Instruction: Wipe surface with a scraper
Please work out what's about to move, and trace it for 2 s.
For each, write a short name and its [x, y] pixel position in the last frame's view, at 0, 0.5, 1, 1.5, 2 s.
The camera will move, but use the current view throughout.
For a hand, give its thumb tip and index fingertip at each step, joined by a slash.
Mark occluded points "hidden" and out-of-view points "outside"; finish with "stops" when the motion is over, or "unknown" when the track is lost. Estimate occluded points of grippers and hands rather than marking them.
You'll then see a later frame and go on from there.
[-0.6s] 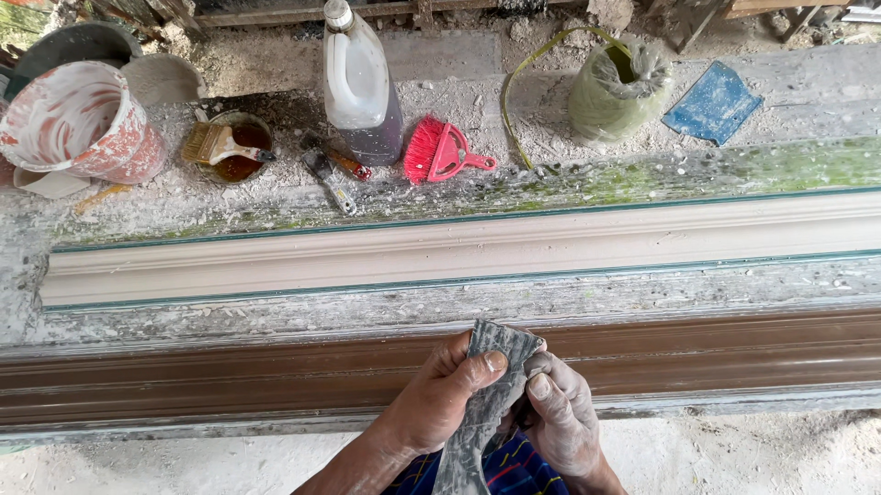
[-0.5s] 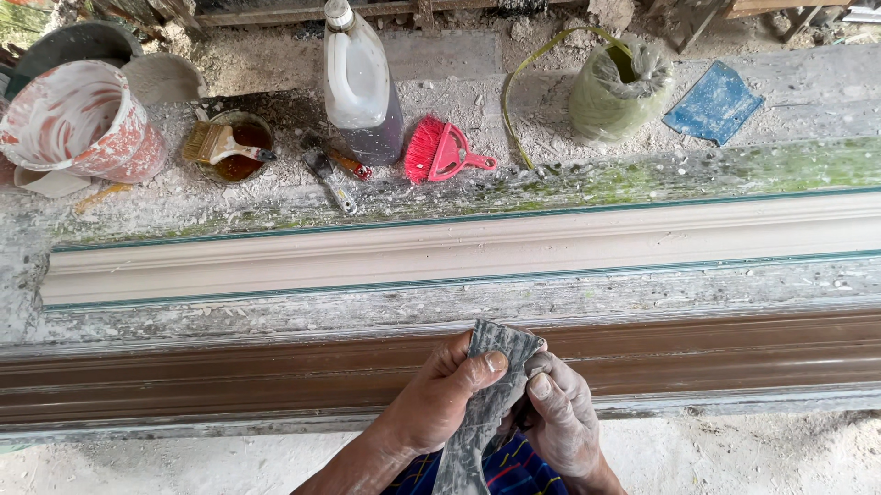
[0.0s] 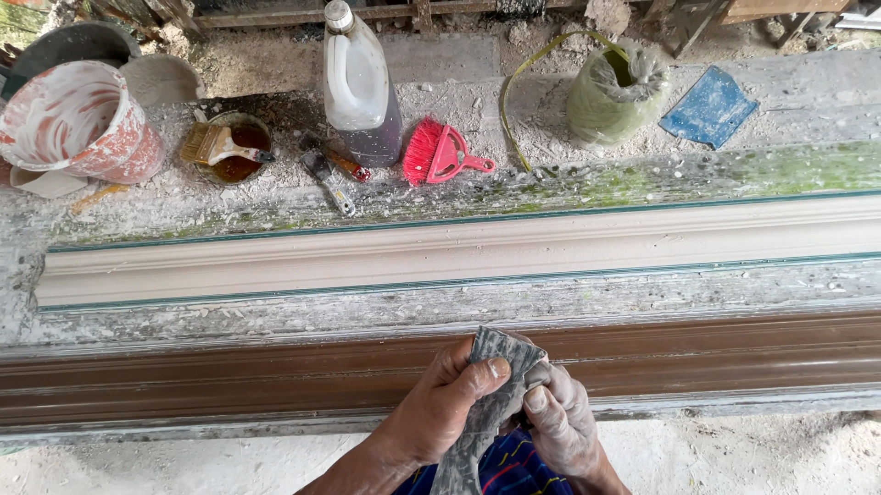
gray contoured scraper: [482, 411] [478, 415] [488, 407] [490, 408] [453, 379]
small dark metal blade: [522, 415] [526, 409] [531, 403] [531, 389] [524, 374]
left hand: [504, 374]/[494, 392] [502, 375]/[507, 387] [510, 362]/[538, 355] [504, 364]/[532, 357] [452, 334]/[458, 351]
right hand: [534, 403]/[520, 420] [525, 406]/[513, 419] [561, 402]/[539, 398] [526, 394]/[529, 370] [579, 329]/[576, 305]

